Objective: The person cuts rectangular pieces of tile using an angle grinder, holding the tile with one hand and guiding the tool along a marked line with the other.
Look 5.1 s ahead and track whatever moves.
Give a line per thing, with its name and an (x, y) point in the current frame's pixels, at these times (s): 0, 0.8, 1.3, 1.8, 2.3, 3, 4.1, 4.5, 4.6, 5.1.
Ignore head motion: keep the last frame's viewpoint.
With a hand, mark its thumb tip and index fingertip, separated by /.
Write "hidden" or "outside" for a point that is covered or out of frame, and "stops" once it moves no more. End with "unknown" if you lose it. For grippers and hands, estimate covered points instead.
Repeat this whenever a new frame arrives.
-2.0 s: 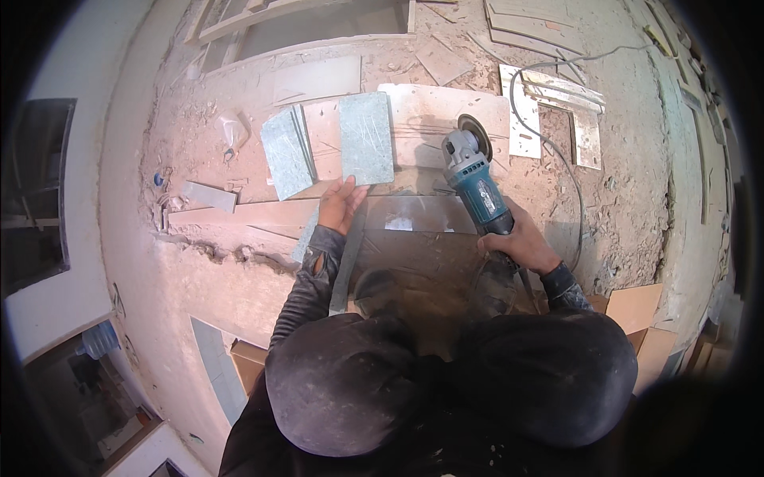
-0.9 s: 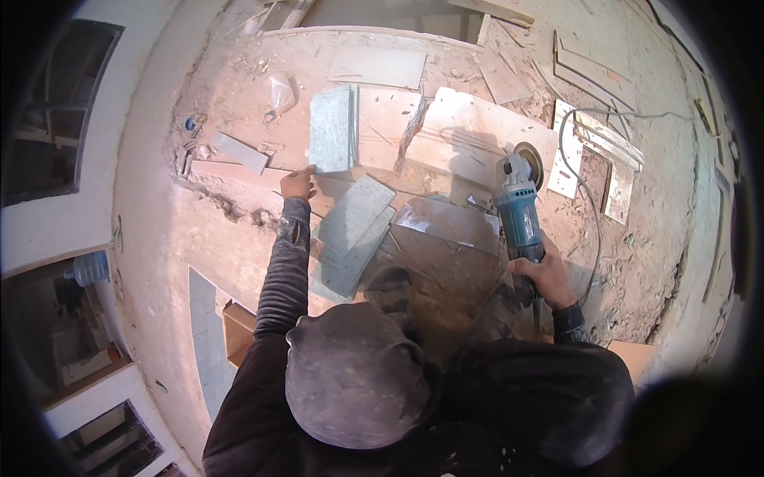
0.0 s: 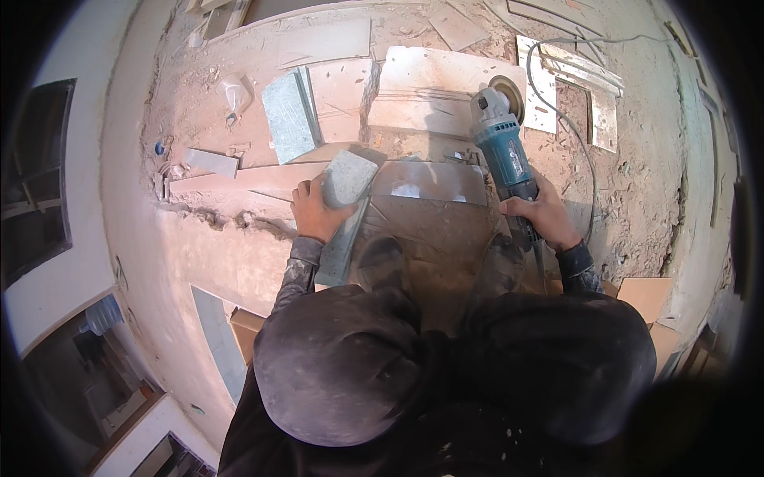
teal angle grinder: (506, 153) (512, 142) (511, 145) (516, 143) (517, 145) (486, 138) (414, 149) (407, 136) (403, 129) (408, 128)
green rectangular stone tile: (346, 182) (380, 133) (384, 120) (399, 108) (418, 96) (424, 94) stops
left hand: (352, 206)/(324, 174) (331, 136)/(383, 122) (318, 115)/(385, 93) (376, 112)/(378, 100) (397, 104)/(389, 93) (413, 146)/(415, 150) (412, 146)/(415, 140) (414, 157)/(417, 148) stops
right hand: (504, 204)/(507, 175) (511, 199)/(514, 167) (510, 197)/(513, 171) (512, 197)/(513, 169) (514, 194)/(516, 168) (482, 189)/(490, 155) (418, 193)/(433, 165) (413, 184)/(424, 159) (409, 177)/(422, 154) (418, 174)/(430, 148)

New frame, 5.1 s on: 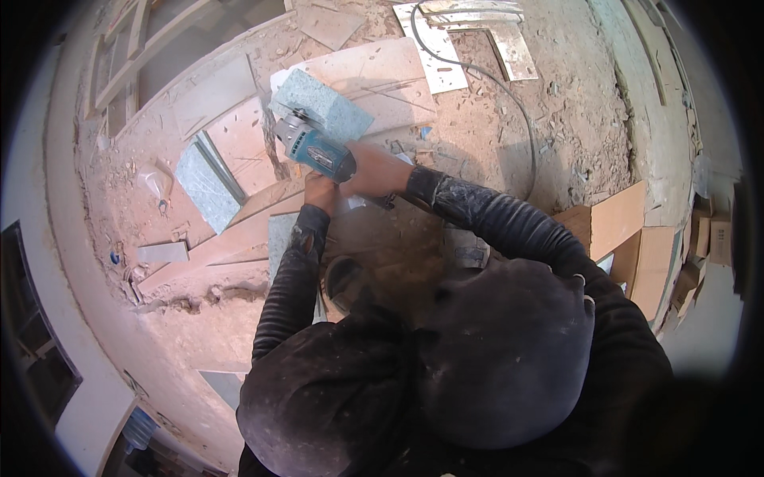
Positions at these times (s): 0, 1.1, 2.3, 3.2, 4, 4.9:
teal angle grinder: (318, 149) (319, 141) (349, 139) (303, 143) (374, 163) (403, 154)
green rectangular stone tile: (322, 107) (322, 107) (322, 107) (301, 104) (302, 109) (197, 189)
left hand: (338, 167)/(341, 158) (336, 171)/(337, 166) (340, 161)/(347, 161) (305, 166)/(311, 166) (310, 157)/(310, 154) (210, 223)/(212, 220)
right hand: (345, 189)/(347, 158) (346, 182)/(348, 149) (375, 181)/(375, 147) (339, 178)/(334, 142) (408, 200)/(395, 156) (432, 205)/(421, 166)

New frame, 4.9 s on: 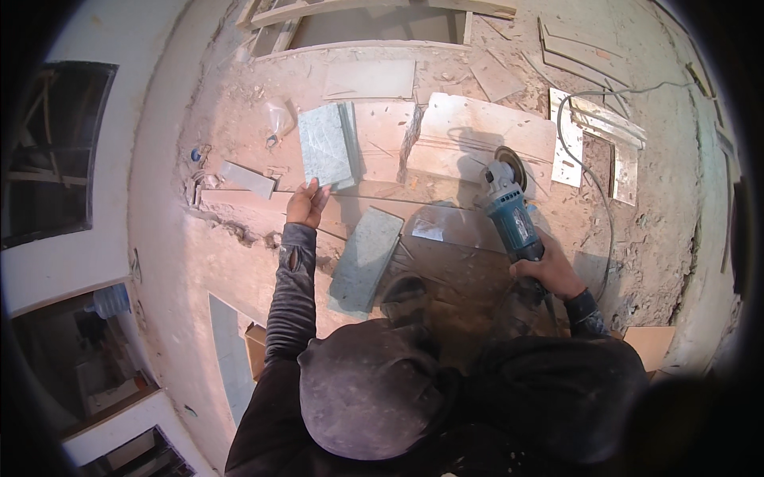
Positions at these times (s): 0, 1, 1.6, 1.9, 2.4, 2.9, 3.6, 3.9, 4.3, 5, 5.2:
teal angle grinder: (512, 217) (516, 215) (520, 210) (525, 208) (531, 199) (533, 201) stops
green rectangular stone tile: (366, 258) (366, 258) (374, 241) (388, 236) (401, 188) (404, 182) (405, 163) (402, 170) (424, 156) (420, 150) (416, 142)
left hand: (313, 179)/(316, 179) (327, 183)/(312, 204) (386, 263)/(358, 232) (389, 242)/(386, 224) (349, 186)/(413, 172) (350, 179)/(421, 168) (354, 155)/(422, 140) (389, 167)/(415, 151) (396, 164)/(397, 147) (386, 155)/(387, 140) (386, 154)/(386, 139)
right hand: (515, 269)/(519, 234) (518, 265)/(520, 233) (521, 262)/(524, 231) (524, 259)/(527, 226) (528, 253)/(531, 222) (529, 252)/(532, 220) (531, 249)/(535, 221) stops

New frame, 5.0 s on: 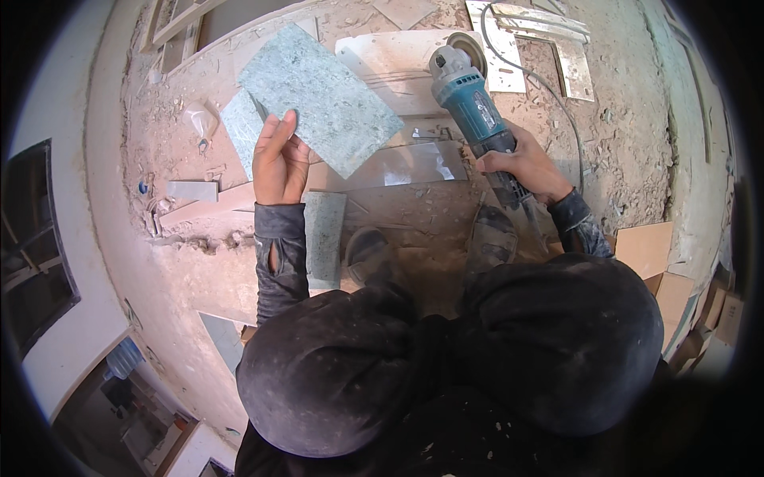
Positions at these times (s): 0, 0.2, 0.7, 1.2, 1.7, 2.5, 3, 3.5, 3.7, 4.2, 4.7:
teal angle grinder: (474, 112) (472, 109) (474, 109) (475, 110) (486, 103) (460, 103) (395, 122) (395, 134) (397, 136) (373, 103) (400, 121)
green rectangular stone tile: (320, 100) (310, 92) (292, 84) (292, 80) (391, 77) (405, 75) stops
left hand: (289, 118)/(287, 103) (288, 117)/(285, 102) (293, 119)/(291, 98) (293, 120)/(291, 102) (374, 81)/(375, 77) (390, 129)/(391, 136) (405, 146)/(408, 137) (406, 148)/(408, 138) (403, 147)/(405, 139) (399, 148)/(400, 143) (397, 142)/(402, 142)
right hand: (483, 164)/(480, 132) (484, 165)/(482, 134) (484, 164)/(482, 134) (485, 164)/(483, 134) (490, 154)/(490, 127) (465, 159)/(466, 128) (405, 170)/(422, 143) (405, 181)/(417, 147) (404, 184)/(417, 151) (380, 148)/(399, 126) (414, 168)/(425, 139)

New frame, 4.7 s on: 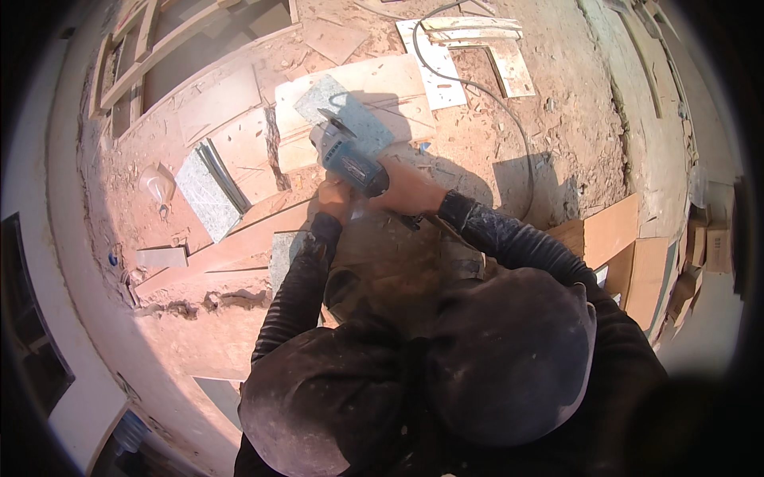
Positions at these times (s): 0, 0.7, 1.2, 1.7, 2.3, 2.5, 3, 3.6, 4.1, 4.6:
teal angle grinder: (349, 160) (327, 134) (376, 168) (336, 127) (394, 162) (372, 165) (313, 147) (375, 174) (407, 154) (406, 155)
green rectangular stone tile: (344, 116) (344, 116) (344, 116) (344, 116) (333, 115) (323, 113) (319, 113) (319, 115) (225, 179) (200, 205)
left hand: (349, 178)/(354, 176) (352, 176)/(356, 175) (353, 178)/(357, 176) (352, 176)/(357, 174) (357, 170)/(361, 172) (336, 172)/(341, 173) (314, 172)/(319, 173) (318, 163)/(322, 164) (233, 219)/(235, 216) (214, 238)/(223, 244)
right hand: (370, 205)/(376, 172) (345, 179)/(359, 153) (393, 212)/(397, 180) (347, 175)/(363, 147) (417, 206)/(419, 166) (402, 208)/(397, 163) (348, 188)/(344, 154) (406, 209)/(400, 170) (431, 208)/(422, 166) (433, 208)/(423, 168)

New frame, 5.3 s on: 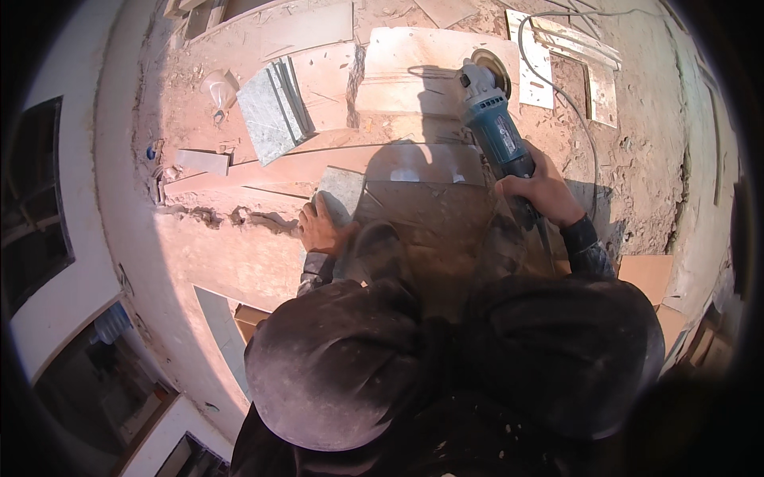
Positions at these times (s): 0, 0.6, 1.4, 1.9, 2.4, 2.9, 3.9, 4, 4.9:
teal angle grinder: (497, 129) (507, 122) (512, 118) (520, 108) (511, 109) (466, 110) (425, 148) (426, 148) (433, 136)
green rectangular stone tile: (339, 196) (336, 172) (369, 125) (419, 71) (420, 82) (447, 86) stops
left hand: (356, 225)/(317, 194) (313, 182)/(343, 157) (325, 124)/(371, 108) (433, 98)/(393, 74) (399, 107)/(375, 95) (433, 147)/(435, 154) (416, 157)/(421, 146) (416, 153)/(421, 144) (422, 153)/(427, 147)
right hand: (502, 185)/(507, 146) (508, 176)/(512, 146) (516, 171)/(517, 145) (521, 164)/(521, 139) (513, 163)/(512, 137) (467, 164)/(478, 133) (430, 196)/(445, 162) (429, 196)/(445, 162) (442, 185)/(457, 156)

